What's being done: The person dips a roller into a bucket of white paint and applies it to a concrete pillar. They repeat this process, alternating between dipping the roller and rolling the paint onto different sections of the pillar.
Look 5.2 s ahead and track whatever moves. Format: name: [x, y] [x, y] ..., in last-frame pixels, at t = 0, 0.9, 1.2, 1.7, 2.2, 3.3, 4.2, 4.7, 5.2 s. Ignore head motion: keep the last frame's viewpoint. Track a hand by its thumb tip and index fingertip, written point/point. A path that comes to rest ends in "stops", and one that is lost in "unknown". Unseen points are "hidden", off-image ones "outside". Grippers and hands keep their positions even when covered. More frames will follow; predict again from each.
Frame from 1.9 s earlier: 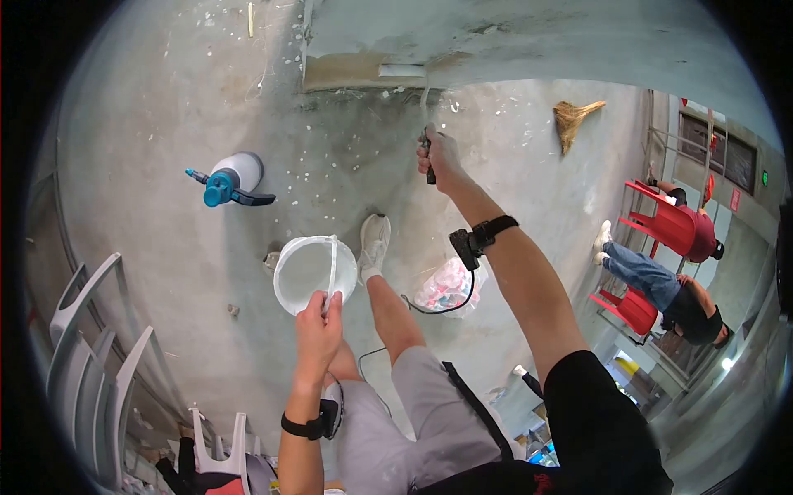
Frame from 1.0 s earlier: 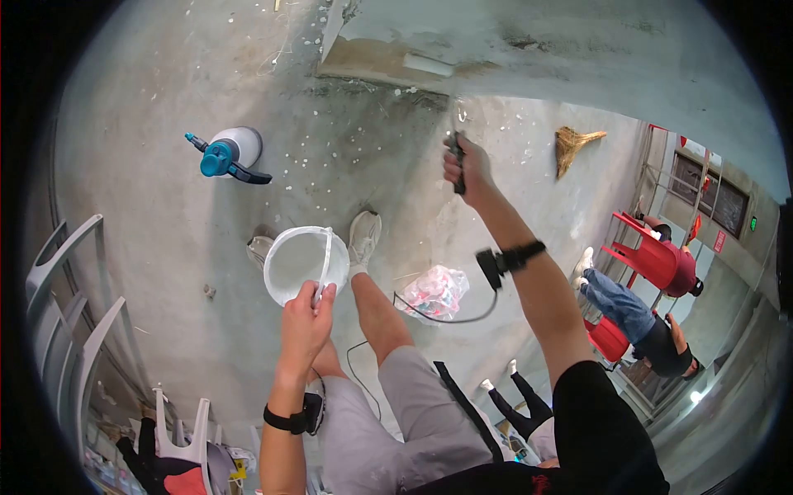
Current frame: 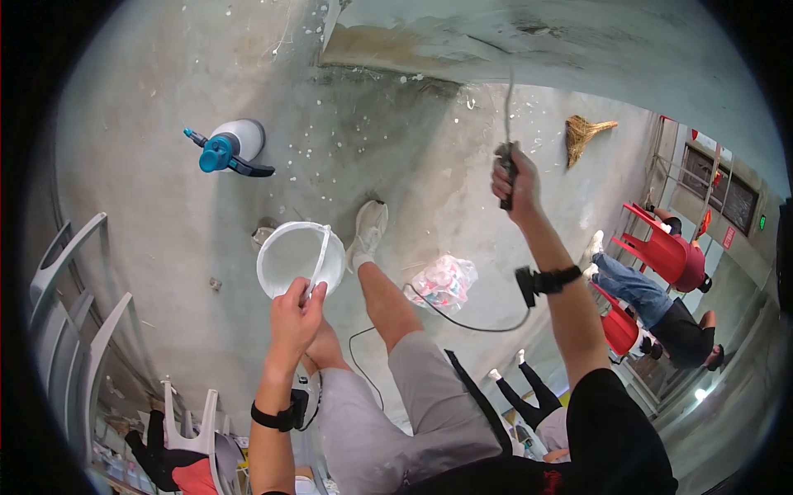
white plastic paint bucket: [300, 261] [224, 261] [197, 268] [201, 240] [200, 257] [209, 242] [213, 239] [213, 237] [194, 251]
small paint roller with black handle: [507, 111] [503, 116] [510, 119] [483, 126] [464, 114] [427, 87] [460, 82] [349, 145] [219, 259]
left hand: [322, 286]/[311, 296] [202, 270]/[203, 281] [171, 262]/[173, 274] [173, 243]/[180, 253] [181, 250]/[188, 257] [190, 241]/[196, 249] [196, 237]/[203, 245] [200, 232]/[205, 237] [181, 247]/[189, 252]
right hand: [518, 143]/[499, 154] [509, 144]/[490, 146] [508, 148]/[491, 147] [492, 143]/[474, 142] [465, 134]/[448, 140] [412, 121]/[416, 126] [436, 109]/[437, 115] [372, 180]/[387, 179] [249, 252]/[256, 236]

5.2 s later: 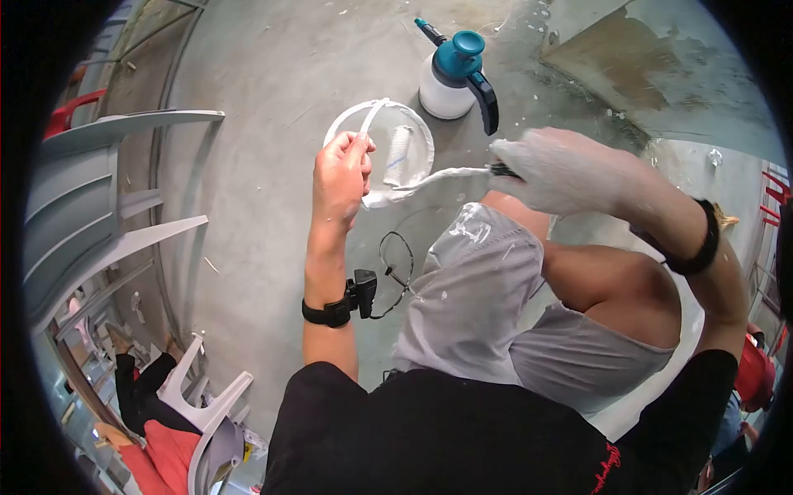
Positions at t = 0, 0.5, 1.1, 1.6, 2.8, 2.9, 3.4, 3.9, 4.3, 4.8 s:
white plastic paint bucket: [382, 151] [388, 161] [404, 151] [403, 153] [380, 159] [373, 159] [369, 165] [357, 170] [347, 175] [342, 184]
small paint roller with black handle: [434, 177] [427, 166] [440, 151] [436, 148] [429, 141] [428, 138] [435, 142] [431, 136] [427, 131] [414, 87]
left hand: [362, 134]/[371, 148] [364, 135]/[373, 149] [364, 133]/[377, 148] [377, 135]/[392, 145] [347, 147]/[358, 153] [342, 146]/[357, 154] [325, 152]/[343, 159] unknown
right hand: [506, 183]/[524, 169] [467, 172]/[465, 160] [466, 164]/[482, 168] [478, 171]/[477, 165] [480, 174]/[485, 169] [488, 166]/[493, 164] [493, 167]/[510, 158] [491, 160]/[508, 152] [508, 159]/[507, 159] [487, 123]/[493, 122]

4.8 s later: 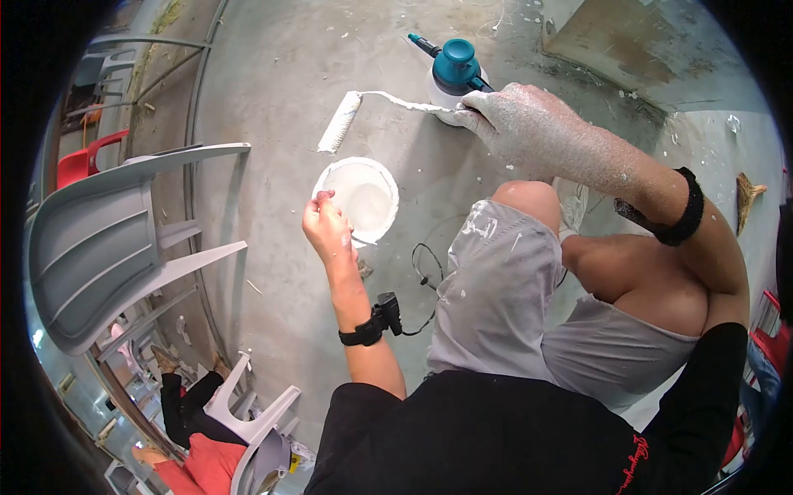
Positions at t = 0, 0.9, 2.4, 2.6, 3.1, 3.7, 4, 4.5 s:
white plastic paint bucket: [358, 200] [357, 200] [392, 186] [390, 187] [388, 192] [387, 190] [390, 190] [395, 191]
small paint roller with black handle: [399, 101] [513, 147] [712, 55] [690, 60] [664, 77] hidden hidden hidden
left hand: [320, 193]/[334, 194] [322, 194]/[334, 194] [357, 173]/[371, 180] [353, 176]/[366, 182] [356, 179]/[369, 185] [358, 173]/[371, 179] [359, 169]/[374, 177] [369, 167]/[380, 177]
right hand: [474, 122]/[482, 120] [574, 153]/[596, 172] [705, 82]/[686, 84] [686, 91]/[668, 100] [661, 110]/[647, 124] [715, 78]/[699, 88] unknown

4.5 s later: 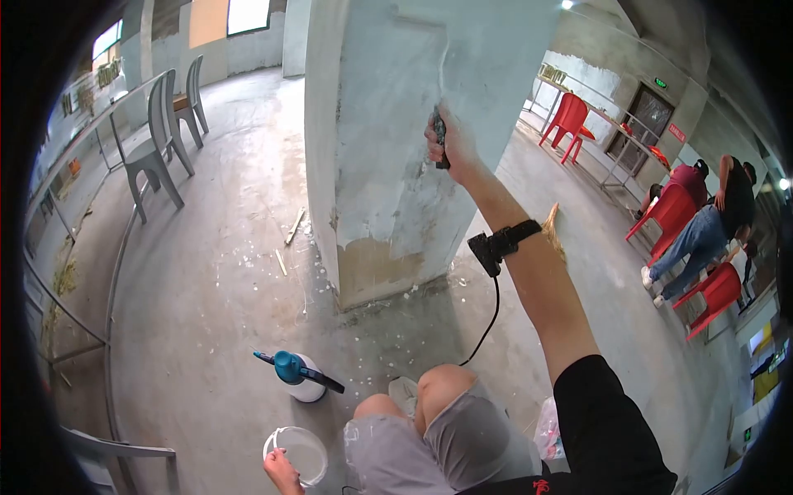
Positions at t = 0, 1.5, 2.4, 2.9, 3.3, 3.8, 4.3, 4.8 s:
small paint roller with black handle: [442, 69] [459, 144] [398, 186] [393, 149] [399, 240] [423, 108] [407, 221] [397, 125]
left hand: [273, 447]/[283, 452] [291, 448]/[295, 452] stops
right hand: [443, 106]/[433, 126] [462, 170]/[452, 193] [403, 216]/[402, 237] [397, 179]/[394, 203] [409, 267]/[408, 287] [423, 142]/[412, 166] [414, 248]/[412, 268] [401, 156]/[402, 180]

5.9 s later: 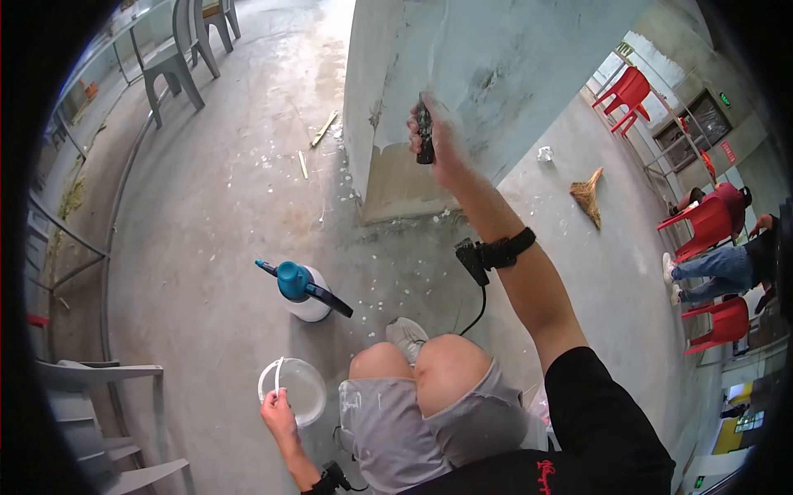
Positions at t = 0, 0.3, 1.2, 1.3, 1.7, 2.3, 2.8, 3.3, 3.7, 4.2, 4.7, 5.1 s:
small paint roller with black handle: [434, 56] [417, 156] [402, 188] [402, 199] [406, 138] [429, 207] [460, 127] [441, 180] [488, 100] [472, 153] [475, 149] [466, 165]
left hand: [281, 390]/[286, 396] [282, 390]/[287, 395] [282, 388]/[288, 393] [282, 389]/[287, 394] [280, 387]/[285, 394] [282, 384]/[287, 390] [280, 384]/[284, 389] [287, 382]/[291, 388] [285, 376]/[290, 382] stops
right hand: [431, 95]/[419, 121] [420, 188]/[419, 215] [407, 218]/[406, 242] [408, 227]/[408, 251] [409, 176]/[406, 204] [432, 236]/[432, 259] [460, 165]/[451, 190] [447, 206]/[445, 232] [490, 130]/[480, 156] [473, 185]/[468, 210] [478, 182]/[474, 208] [471, 195]/[467, 219]

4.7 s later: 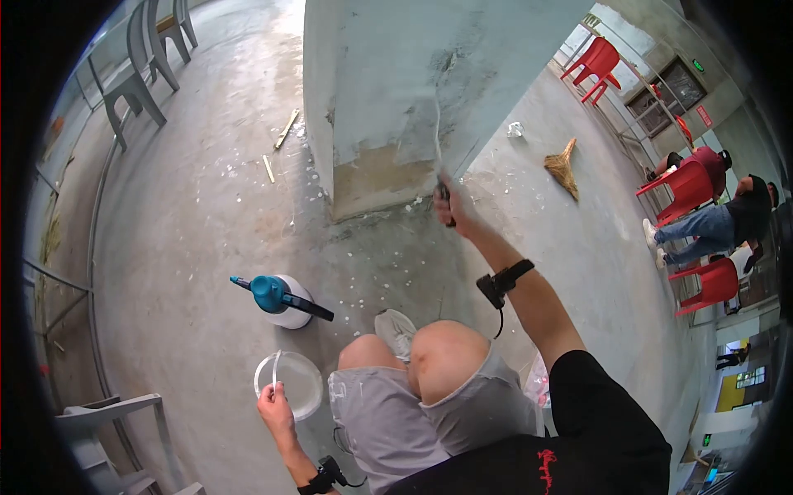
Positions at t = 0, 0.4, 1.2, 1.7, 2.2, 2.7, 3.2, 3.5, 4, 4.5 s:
small paint roller with black handle: [437, 136] [429, 153] [416, 192] [415, 194] [445, 105] [411, 188] [391, 174] [384, 201] [369, 196] [358, 197]
right hand: [443, 170]/[441, 197] [438, 183]/[436, 208] [423, 212]/[425, 233] [425, 215]/[427, 236] [452, 132]/[443, 161] [421, 211]/[423, 233] [398, 195]/[397, 222] [395, 222]/[399, 245] [378, 214]/[378, 242] [373, 214]/[367, 236]

